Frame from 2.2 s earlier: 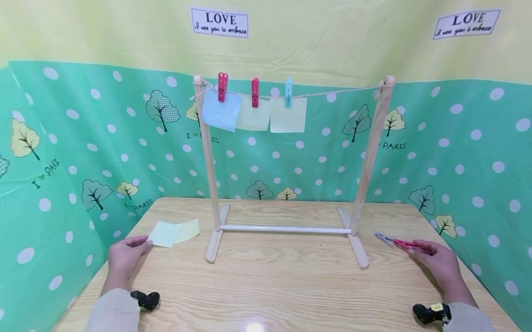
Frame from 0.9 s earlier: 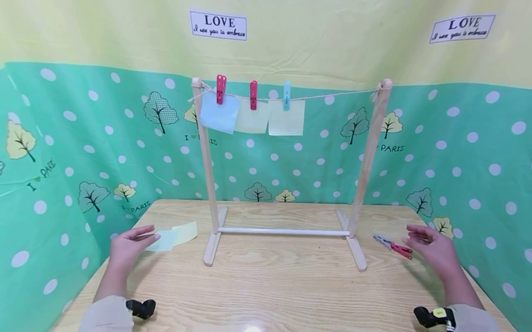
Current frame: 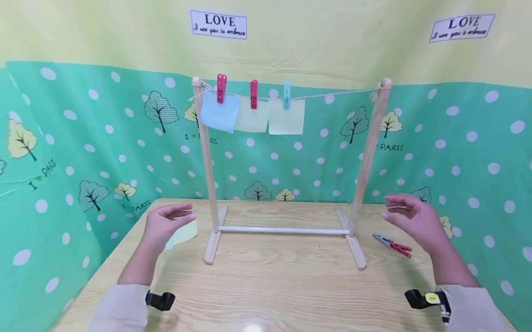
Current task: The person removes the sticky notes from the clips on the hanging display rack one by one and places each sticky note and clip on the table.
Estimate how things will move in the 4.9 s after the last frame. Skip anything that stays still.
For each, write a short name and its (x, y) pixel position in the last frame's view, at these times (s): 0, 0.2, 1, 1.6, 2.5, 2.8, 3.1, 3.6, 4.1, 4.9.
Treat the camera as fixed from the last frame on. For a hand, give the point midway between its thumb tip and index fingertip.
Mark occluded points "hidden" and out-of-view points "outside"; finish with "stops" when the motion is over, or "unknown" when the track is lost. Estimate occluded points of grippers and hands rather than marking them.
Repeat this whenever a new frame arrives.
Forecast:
pale green sticky note: (286, 117) (286, 117) (286, 117) (286, 117) (286, 117) (286, 117) (286, 117) (286, 116) (285, 116) (283, 141)
light blue clothespin: (287, 94) (287, 94) (287, 94) (287, 94) (287, 94) (287, 94) (287, 94) (287, 94) (286, 96) (299, 86)
left hand: (186, 211) (197, 205) (233, 183) (250, 169) (272, 148) (275, 139) (272, 133) (271, 129) (270, 129) (272, 136)
right hand: (383, 208) (376, 199) (351, 162) (338, 138) (318, 106) (305, 96) (300, 85) (287, 85) (282, 88) (302, 74)

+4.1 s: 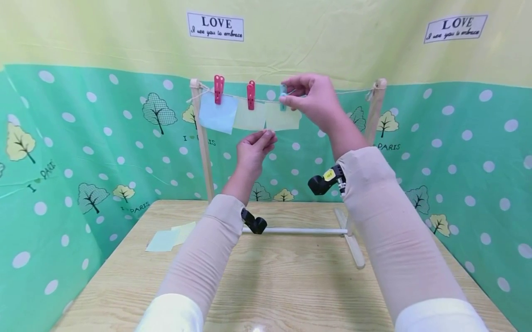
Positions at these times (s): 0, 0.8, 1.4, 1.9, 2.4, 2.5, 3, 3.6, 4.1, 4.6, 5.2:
pale green sticky note: (283, 116) (280, 141) (283, 136) (283, 142) (277, 152) (276, 154) (269, 161) (251, 171) (233, 179) (214, 189) (191, 205)
light blue clothespin: (283, 97) (296, 87) (308, 103) (321, 120) (333, 141) (335, 144) (345, 161) (355, 177) (368, 187) (378, 196) (389, 211)
left hand: (268, 129) (269, 136) (266, 148) (266, 154) (259, 162) (258, 163) (251, 173) (233, 182) (215, 191) (196, 201) (174, 220)
right hand: (278, 89) (298, 76) (310, 95) (324, 114) (337, 134) (340, 139) (349, 158) (360, 174) (374, 185) (384, 196) (395, 211)

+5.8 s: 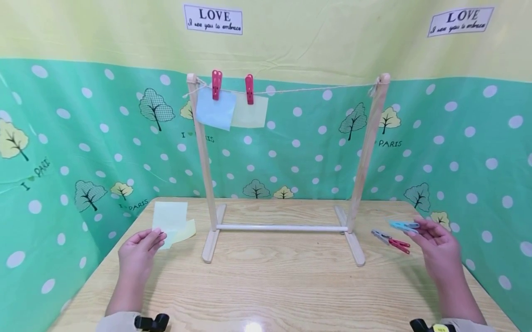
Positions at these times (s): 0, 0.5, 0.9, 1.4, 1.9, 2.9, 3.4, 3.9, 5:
pale green sticky note: (170, 217) (178, 229) (186, 234) (189, 236) (193, 239) (190, 244) stops
light blue clothespin: (404, 226) (412, 234) (412, 240) (409, 244) (413, 248) (418, 254) stops
left hand: (151, 231) (160, 240) (169, 241) (170, 240) (171, 243) (167, 244) (170, 233) (179, 224) (203, 200)
right hand: (411, 227) (420, 236) (417, 241) (412, 247) (419, 252) (425, 256) (421, 244) (400, 231) (361, 201)

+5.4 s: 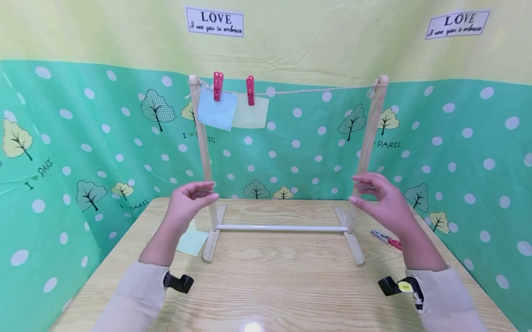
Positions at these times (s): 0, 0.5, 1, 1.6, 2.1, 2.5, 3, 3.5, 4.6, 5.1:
left hand: (211, 191) (215, 178) (219, 167) (228, 157) (235, 147) (236, 141) (238, 131) (240, 128) (237, 127) (242, 129)
right hand: (350, 188) (335, 174) (317, 161) (304, 149) (289, 135) (274, 121) (256, 94) (247, 82) (245, 88) (257, 74)

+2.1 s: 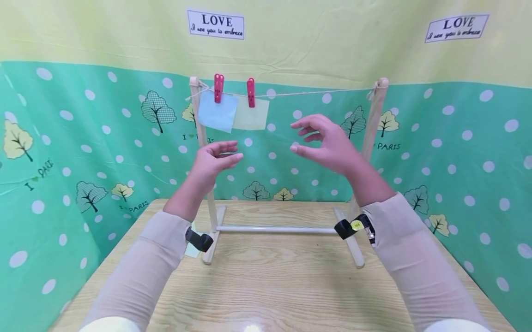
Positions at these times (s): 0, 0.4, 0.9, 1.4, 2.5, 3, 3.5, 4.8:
pale green sticky note: (251, 114) (251, 114) (251, 114) (250, 115) (249, 115) (254, 118) (254, 121) (255, 137)
red clothespin: (251, 92) (251, 92) (251, 92) (251, 92) (252, 97) (260, 89) (270, 98) (305, 132)
left hand: (236, 148) (237, 142) (238, 132) (240, 129) (237, 129) (242, 131) (240, 134) (239, 150)
right hand: (289, 137) (275, 123) (257, 96) (248, 84) (245, 90) (258, 76) (270, 87) (305, 128)

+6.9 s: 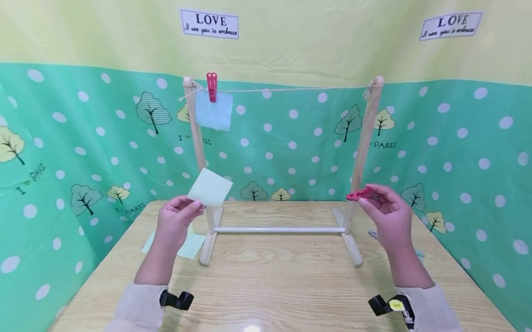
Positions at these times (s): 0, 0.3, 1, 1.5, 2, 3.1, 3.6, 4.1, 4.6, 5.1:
pale green sticky note: (209, 188) (199, 196) (170, 214) (156, 220) (146, 227) (137, 243) (140, 246) (140, 250) stops
red clothespin: (359, 195) (368, 202) (385, 215) (393, 219) (399, 226) (398, 244) (381, 250) stops
left hand: (193, 202) (184, 209) (152, 225) (135, 228) (124, 231) (116, 252) (119, 257) (115, 257) (116, 255) (143, 237)
right hand: (363, 194) (374, 199) (391, 214) (400, 220) (405, 226) (401, 247) (386, 254) (384, 253) (384, 254) (381, 240)

